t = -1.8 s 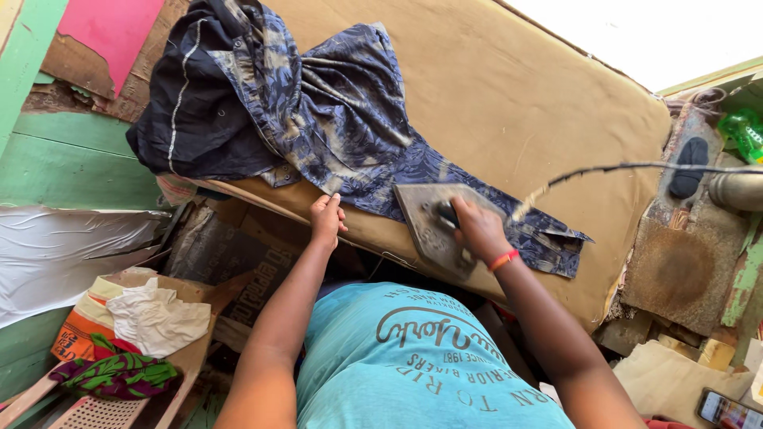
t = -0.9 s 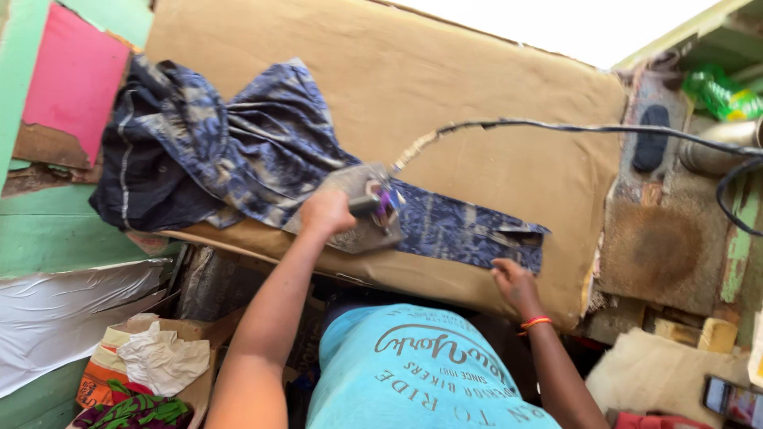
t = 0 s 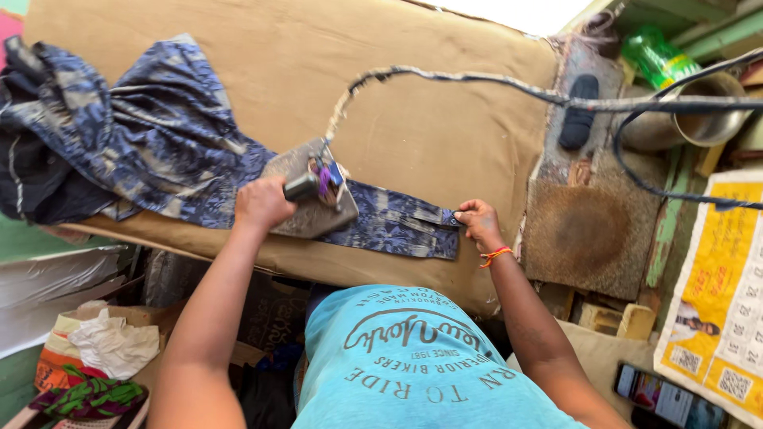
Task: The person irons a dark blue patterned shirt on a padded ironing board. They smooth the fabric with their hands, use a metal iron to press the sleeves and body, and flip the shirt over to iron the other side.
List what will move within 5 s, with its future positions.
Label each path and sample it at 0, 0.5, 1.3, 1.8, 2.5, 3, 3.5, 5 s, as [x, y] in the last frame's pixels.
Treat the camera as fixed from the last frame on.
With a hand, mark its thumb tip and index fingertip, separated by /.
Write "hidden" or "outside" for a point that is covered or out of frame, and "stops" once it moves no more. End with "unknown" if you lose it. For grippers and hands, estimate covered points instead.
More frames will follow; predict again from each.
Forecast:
metal iron: [309, 191] [370, 215] [394, 220] [460, 233] [445, 229] [469, 238] [543, 258] [527, 261]
dark blue patterned shirt: [161, 143] [171, 140] [187, 138] [187, 138] [187, 138] [187, 138] [187, 138] [208, 84]
left hand: [289, 200]/[284, 190] [353, 223]/[354, 213] [388, 228]/[392, 222] [469, 237]/[470, 231] [241, 290]/[226, 297] [298, 306]/[292, 301] [223, 279]/[216, 273] [43, 101]/[44, 101]
right hand: [457, 214]/[463, 209] [455, 226]/[460, 213] [453, 244]/[469, 215] [544, 256]/[549, 247] [445, 199]/[436, 182] [493, 203]/[491, 182] [569, 212]/[570, 196] [150, 119]/[165, 123]

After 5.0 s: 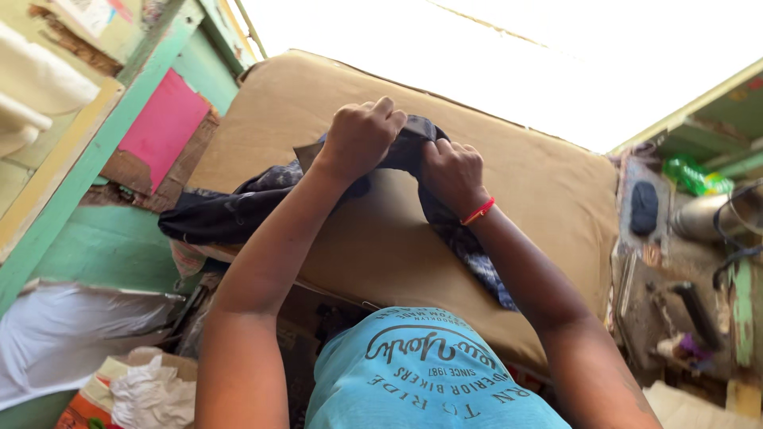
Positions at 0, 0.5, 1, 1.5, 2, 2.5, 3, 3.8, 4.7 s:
dark blue patterned shirt: [393, 155] [358, 174] [309, 171] [445, 81] [633, 119] [459, 164] [368, 187] [355, 196] [356, 202]
left hand: [396, 122]/[394, 122] [323, 124]/[321, 119] [360, 143]/[349, 129] [423, 198]/[405, 181] [472, 210]/[474, 202] [288, 235]/[279, 229] [187, 284]/[181, 285] [426, 318]/[426, 313] [452, 308]/[446, 306]
right hand: [420, 153]/[430, 157] [411, 197]/[396, 159] [370, 168]/[367, 164] [555, 56]/[540, 41] outside [561, 0]/[564, 3] [390, 244]/[395, 243] [484, 173]/[481, 173] [499, 159]/[498, 157]

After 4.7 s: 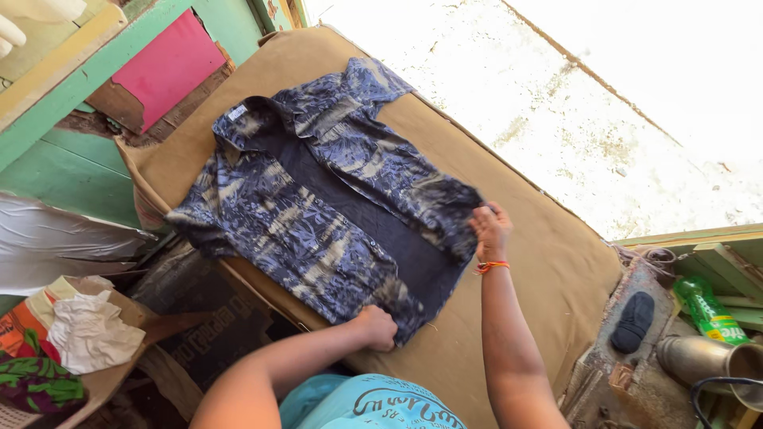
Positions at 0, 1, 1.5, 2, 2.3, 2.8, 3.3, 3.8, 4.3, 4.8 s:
dark blue patterned shirt: [328, 203] [423, 252] [432, 237] [424, 243] [402, 256] [402, 261] [417, 273] [406, 260] [417, 266] [405, 243]
left hand: [387, 350]/[383, 343] [345, 193]/[347, 164] [432, 186]/[432, 168] [392, 156]/[385, 143] [335, 186]/[332, 175] [269, 234]/[259, 248] [143, 218]/[140, 225] [273, 232]/[262, 240] [281, 228]/[279, 223] [466, 424]/[467, 420]
right hand: [486, 207]/[487, 203] [620, 249]/[622, 249] [567, 263]/[562, 266] [579, 249]/[579, 247] [537, 278]/[546, 272] [444, 379]/[439, 370] [470, 427]/outside [486, 400]/[478, 410] [514, 418]/[510, 417] [517, 371]/[518, 379]

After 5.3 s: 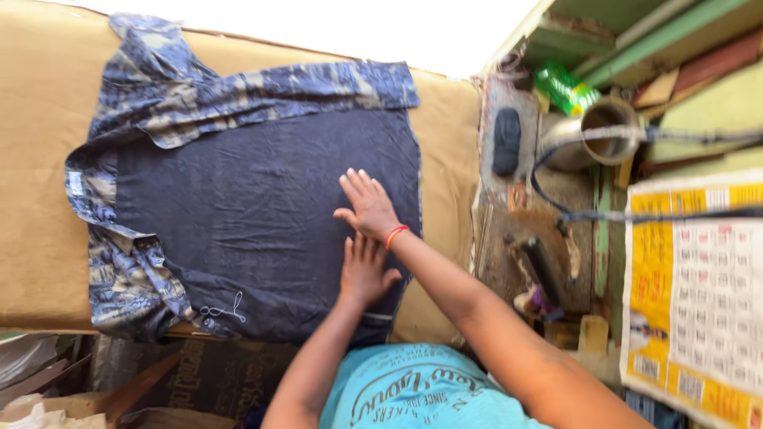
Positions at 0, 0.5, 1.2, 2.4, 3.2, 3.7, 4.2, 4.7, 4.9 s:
metal iron: [533, 267] [533, 267] [483, 241] [178, 196] [184, 191] [307, 132] [332, 237] [353, 177] [376, 124]
dark blue patterned shirt: [250, 197] [262, 203] [240, 200] [269, 185] [276, 176] stops
left hand: [399, 277]/[387, 241] [421, 300]/[418, 263] [256, 297]/[244, 292] [103, 182]/[101, 190] outside [44, 289]/[22, 285] [70, 255]/[28, 256] [50, 261]/[13, 283] [100, 244]/[59, 247]
right hand: [341, 207]/[349, 175] [414, 131]/[431, 109] [458, 243]/[471, 231] [136, 172]/[147, 147] [143, 160]/[133, 131] [294, 122]/[300, 97] [315, 248]/[320, 233] [337, 163]/[351, 154] [378, 100]/[379, 86]

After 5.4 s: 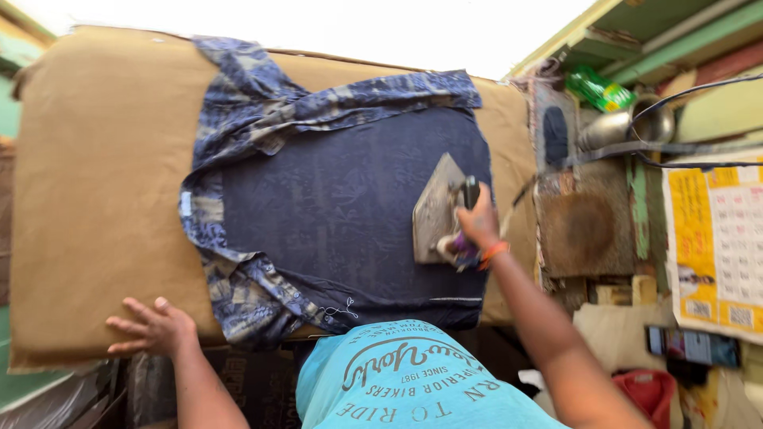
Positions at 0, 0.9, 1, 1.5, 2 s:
metal iron: [446, 214] [466, 176] [466, 182] [508, 270] [526, 274]
left hand: [158, 296]/[124, 298] [266, 393]/[256, 380] [316, 411]/[309, 401] [320, 373]/[311, 366] [183, 401]/[173, 394]
right hand: [459, 206]/[476, 182] [473, 165]/[485, 129] [477, 166]/[484, 135] [518, 255]/[520, 228] [526, 250]/[525, 227]

